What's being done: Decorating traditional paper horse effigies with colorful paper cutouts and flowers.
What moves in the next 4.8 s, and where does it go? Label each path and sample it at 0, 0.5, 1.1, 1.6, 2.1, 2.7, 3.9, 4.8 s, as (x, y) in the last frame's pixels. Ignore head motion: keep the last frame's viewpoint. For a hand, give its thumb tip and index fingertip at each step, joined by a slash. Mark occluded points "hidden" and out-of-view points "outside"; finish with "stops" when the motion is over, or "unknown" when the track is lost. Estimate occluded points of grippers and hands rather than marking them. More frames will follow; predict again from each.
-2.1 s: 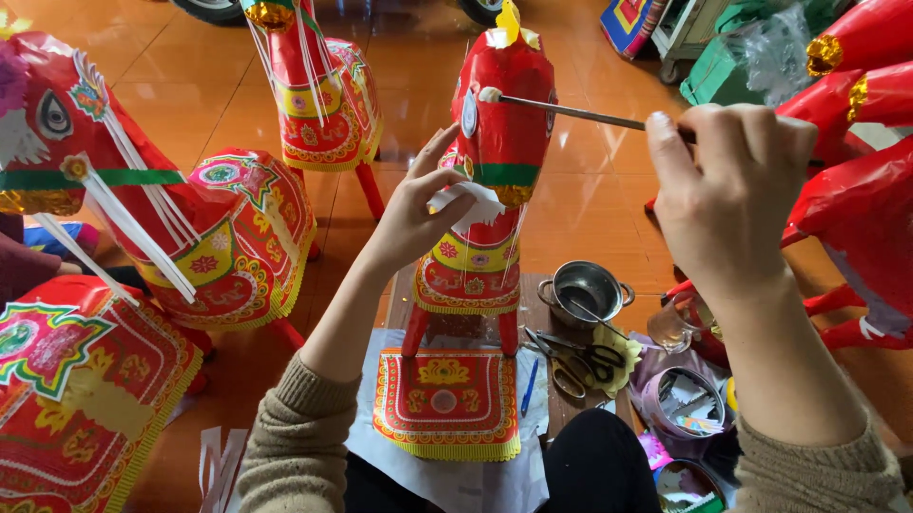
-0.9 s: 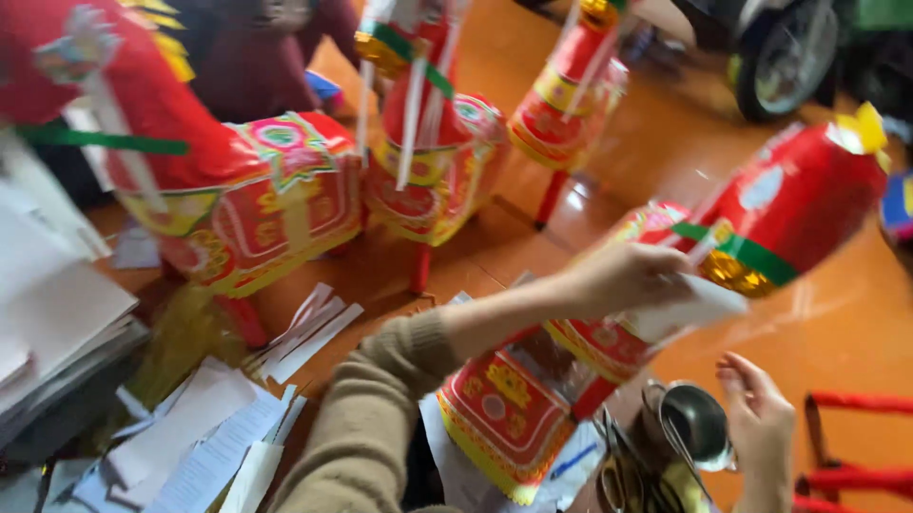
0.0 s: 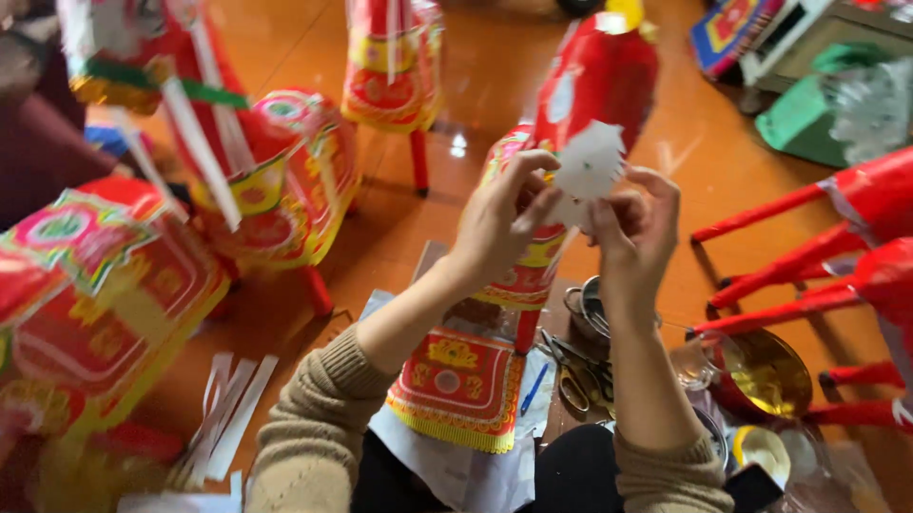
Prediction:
red paper horse effigy: (542, 207) (542, 207) (542, 207) (542, 207) (542, 207) (542, 207) (547, 225) (529, 212)
white serrated paper cutout: (589, 168) (660, 92) (672, 93) (560, 333) stops
left hand: (559, 193)/(557, 162) (583, 117)/(598, 77) (586, 111)/(607, 69) (567, 113)/(597, 74) (533, 138)/(575, 108) (495, 175)/(538, 153) (555, 192)/(558, 209) (531, 193)/(536, 200)
right hand: (596, 199)/(629, 175) (634, 127)/(640, 90) (632, 124)/(645, 89) (671, 113)/(663, 76) (675, 143)/(669, 107) (634, 210)/(629, 192) (538, 408)/(533, 409) (533, 393)/(536, 369)

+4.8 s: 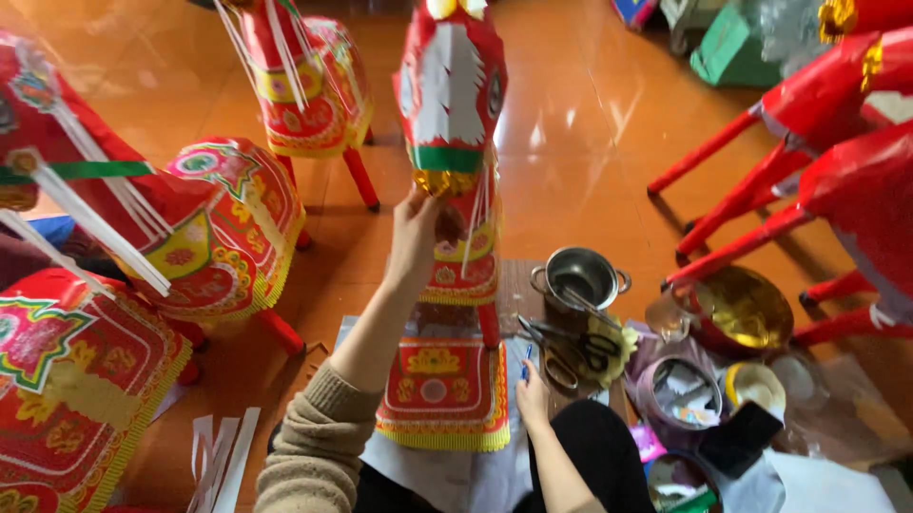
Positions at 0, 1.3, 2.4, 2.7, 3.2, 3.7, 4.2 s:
red paper horse effigy: (454, 214) (427, 321) (427, 326) (428, 320) (413, 329) (415, 302) (434, 232)
blue pen: (525, 368) (609, 261) (535, 232) (615, 319) (225, 193) (366, 187) (538, 351)
left hand: (444, 196)/(451, 202) (440, 352)/(443, 377) (440, 353)/(447, 372) (444, 348)/(449, 371) (450, 354)/(455, 381) (450, 338)/(450, 368) (449, 243)/(456, 262)
right hand: (523, 383)/(522, 359) (651, 204)/(648, 198) (555, 170)/(560, 182) (678, 257)/(667, 250) (239, 210)/(279, 215) (354, 163)/(357, 154) (549, 352)/(545, 344)

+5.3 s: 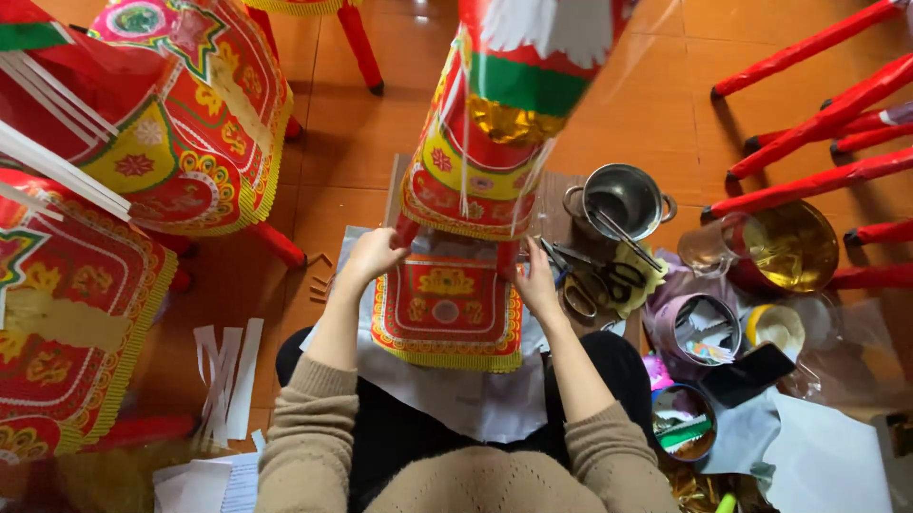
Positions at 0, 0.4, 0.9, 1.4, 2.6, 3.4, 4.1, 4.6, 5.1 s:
red paper horse effigy: (488, 140) (495, 120) (477, 104) (468, 135) stops
pink paper flower: hidden hidden hidden hidden (640, 364) (640, 364) (668, 364) (560, 346) (514, 329)
left hand: (409, 254)/(402, 247) (416, 246)/(410, 222) (405, 253)/(390, 215) (409, 313)/(405, 296) (462, 348)/(467, 334) (458, 351)/(462, 335) (462, 359)/(467, 342) (540, 358)/(547, 333) (513, 330)/(512, 332)
right hand: (511, 266)/(525, 234) (505, 251)/(519, 238) (499, 260)/(515, 238) (620, 340)/(616, 348) (655, 417)/(658, 410) (662, 367)/(660, 361) (672, 373)/(676, 363) (549, 335)/(557, 347) (587, 332)/(587, 338)

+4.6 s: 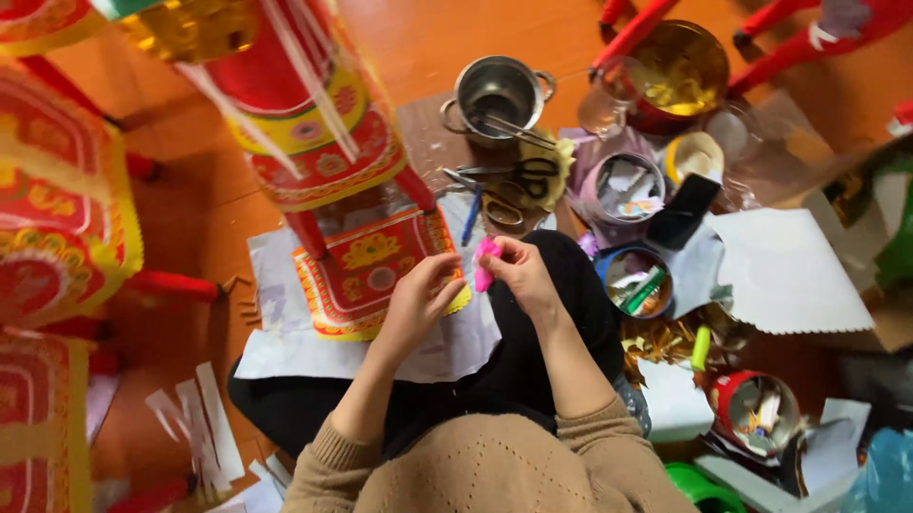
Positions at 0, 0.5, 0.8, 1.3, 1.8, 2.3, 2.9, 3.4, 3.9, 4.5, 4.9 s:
glue applicator stick: (519, 133) (519, 133) (519, 133) (506, 124) (497, 147) (408, 288) (391, 284) (505, 127) (509, 133) stops
pink paper flower: (485, 264) (435, 268) (423, 273) (386, 291) (365, 301) (352, 271) (349, 268) (338, 297) (373, 280) (395, 279) (437, 301)
pink paper flower: hidden (501, 255) (598, 235) (610, 243) stops
small purple paper flower: hidden hidden hidden hidden hidden hidden hidden hidden (589, 244) (585, 221) (488, 237)
left hand: (467, 284)/(463, 258) (433, 269)/(433, 271) (406, 274)/(414, 274) (384, 294)/(382, 280) (359, 302)/(357, 283) (346, 277)/(341, 258) (330, 276)/(340, 264) (317, 298)/(324, 280) (360, 280)/(371, 262) (385, 280)/(399, 260) (424, 296)/(445, 277)
right hand: (469, 259)/(482, 266) (515, 240)/(517, 245) (617, 231)/(618, 224) (505, 149)/(506, 150) (529, 176)/(522, 170) (454, 311)/(438, 300) (443, 307)/(426, 299) (521, 159)/(516, 144) (599, 245)/(591, 238) (590, 227)/(590, 224) (500, 249)/(499, 238)

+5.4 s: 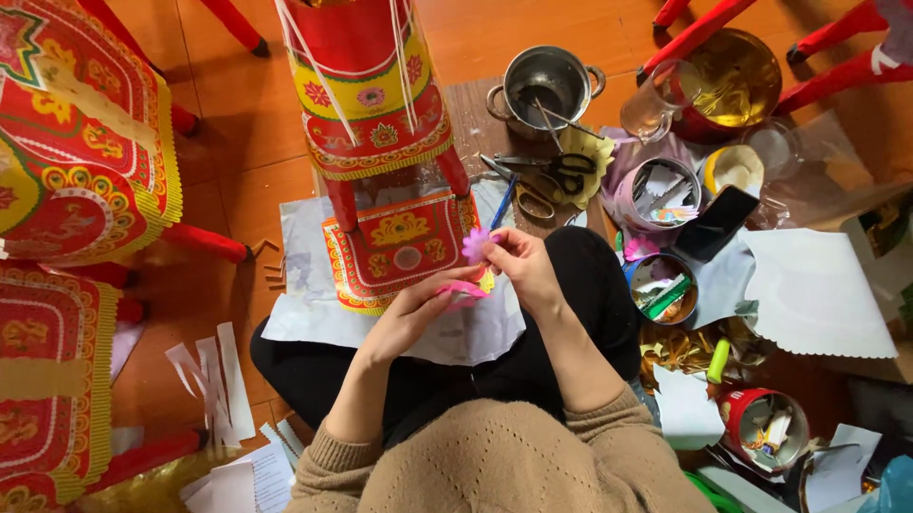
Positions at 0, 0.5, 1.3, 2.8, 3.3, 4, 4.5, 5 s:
pink paper flower: (461, 292) (460, 283) (471, 272) (404, 270) (388, 277) (398, 268) (394, 270) (405, 269)
small purple paper flower: (476, 245) (480, 266) hidden (454, 280) (445, 262) (415, 284) (410, 262) (408, 263)
left hand: (452, 292)/(480, 289) (446, 279)/(471, 280) (451, 262)/(464, 267) (386, 266)/(395, 262) (370, 276)/(379, 270) (357, 265)/(391, 249) (360, 264)/(394, 248) (384, 269)/(400, 255)
right hand: (483, 246)/(488, 246) (476, 250)/(482, 275) (635, 240)/(635, 246) (465, 272)/(464, 268) (449, 258)/(447, 251) (415, 298)/(413, 289) (399, 267)/(400, 256) (397, 275)/(396, 247)

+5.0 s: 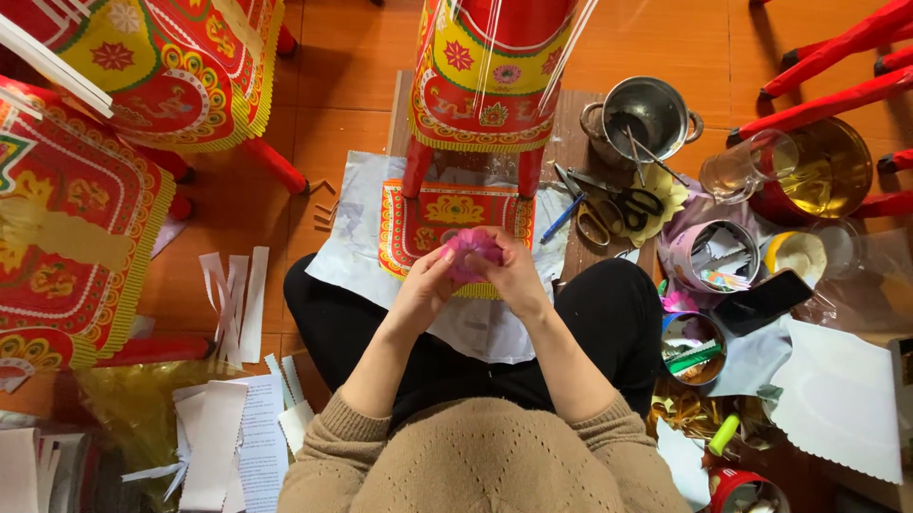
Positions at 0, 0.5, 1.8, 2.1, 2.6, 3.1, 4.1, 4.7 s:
glue applicator stick: (635, 155) (635, 155) (645, 140) (654, 144) (617, 184) (508, 220) (641, 150) hidden
pink paper flower: (472, 254) (459, 251) (450, 230) (441, 242) (461, 194) (457, 179) (507, 181) (573, 169)
small purple paper flower: (476, 249) (467, 247) (454, 229) (445, 241) (466, 194) (457, 174) (508, 183) hidden
left hand: (454, 248)/(470, 239) (459, 250)/(458, 234) (443, 230)/(439, 214) (433, 237)/(436, 227) (462, 192)/(458, 175) (441, 183)/(447, 176) (489, 175)/(496, 176) (506, 146)/(529, 144)
right hand: (463, 257)/(470, 231) (488, 235)/(485, 222) (620, 173)/(643, 154) (648, 157)/(636, 156) (627, 232)/(621, 214) (554, 265)/(539, 246) (653, 189)/(651, 185) (585, 165)/(586, 154)

